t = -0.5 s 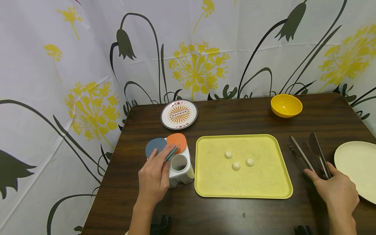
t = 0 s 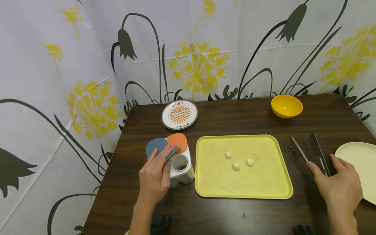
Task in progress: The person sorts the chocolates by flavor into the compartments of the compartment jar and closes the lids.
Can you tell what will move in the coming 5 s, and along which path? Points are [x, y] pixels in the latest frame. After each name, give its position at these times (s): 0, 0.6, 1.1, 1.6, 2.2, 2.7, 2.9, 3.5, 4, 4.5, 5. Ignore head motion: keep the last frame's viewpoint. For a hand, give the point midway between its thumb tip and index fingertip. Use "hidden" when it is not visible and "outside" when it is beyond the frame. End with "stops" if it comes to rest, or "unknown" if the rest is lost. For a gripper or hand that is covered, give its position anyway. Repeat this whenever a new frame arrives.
right hand: [310, 158] [235, 155] [192, 160] [175, 162] [175, 167] [175, 169] [175, 169] [175, 169] [175, 169] [175, 169] [176, 165]

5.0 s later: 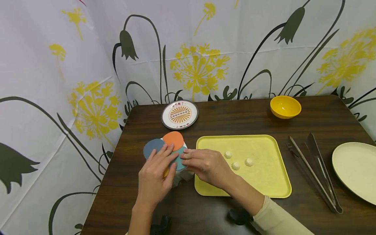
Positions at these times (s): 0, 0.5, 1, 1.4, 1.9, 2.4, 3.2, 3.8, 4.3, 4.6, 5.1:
left hand: [171, 158] [170, 170] [174, 169] [175, 167] [174, 167] [175, 166] [174, 164] [167, 158] stops
right hand: [177, 164] [181, 153] [178, 165] [177, 172] [177, 171] [178, 170] [177, 166] [186, 157] [228, 149] [277, 145] [305, 159]

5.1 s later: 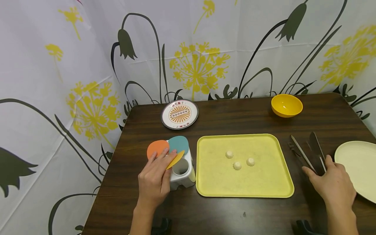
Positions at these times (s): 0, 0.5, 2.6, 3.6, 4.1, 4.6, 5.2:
metal tongs: [317, 164] [317, 164] [276, 166] [264, 158] [228, 169] [204, 173] [203, 172]
round white chocolate: [251, 162] [251, 162] [251, 161] [233, 151] [199, 164] [178, 171] [178, 171]
right hand: [307, 159] [308, 160] [267, 166] [256, 158] [228, 164] [204, 169] [203, 169]

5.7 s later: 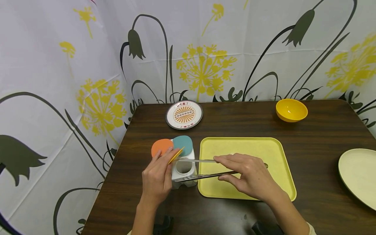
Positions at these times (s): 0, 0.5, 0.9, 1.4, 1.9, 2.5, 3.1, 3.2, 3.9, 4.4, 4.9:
metal tongs: [214, 168] [240, 161] [264, 164] [267, 175] [268, 174] [267, 172] [269, 166] [269, 166] [256, 173] [258, 169] [250, 161]
round white chocolate: [240, 168] [240, 168] [240, 168] [240, 168] [240, 168] [240, 168] [233, 161] [230, 168] [226, 168] [227, 165] [215, 155]
right hand: [209, 169] [235, 163] [255, 166] [255, 174] [255, 173] [257, 173] [259, 167] [258, 167] [244, 172] [247, 168] [241, 162]

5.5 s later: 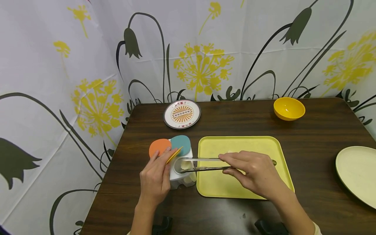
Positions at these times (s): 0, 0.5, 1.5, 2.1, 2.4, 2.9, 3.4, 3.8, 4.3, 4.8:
metal tongs: [219, 164] [214, 165] [249, 156] [251, 159] [250, 159] [251, 159] [252, 157] [250, 154] [236, 159] [213, 168]
round white chocolate: [230, 154] [230, 154] [230, 154] [230, 154] [230, 154] [230, 153] [230, 152] [226, 148] [208, 154] [184, 167]
right hand: [213, 165] [209, 165] [239, 156] [241, 159] [241, 159] [242, 159] [243, 158] [241, 155] [229, 160] [208, 168]

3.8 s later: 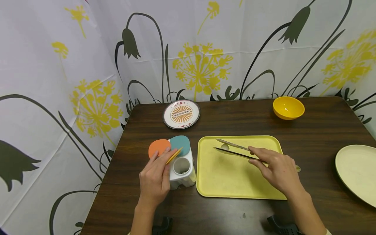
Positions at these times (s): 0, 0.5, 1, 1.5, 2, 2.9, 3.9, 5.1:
metal tongs: [250, 154] [235, 159] [212, 168] [209, 170] [220, 166] [284, 159] [314, 167] [315, 167]
round white chocolate: [225, 148] [207, 154] [184, 167] [183, 172] stops
right hand: [241, 154] [228, 160] [207, 168] [204, 170] [214, 166] [276, 159] [307, 166] [304, 156]

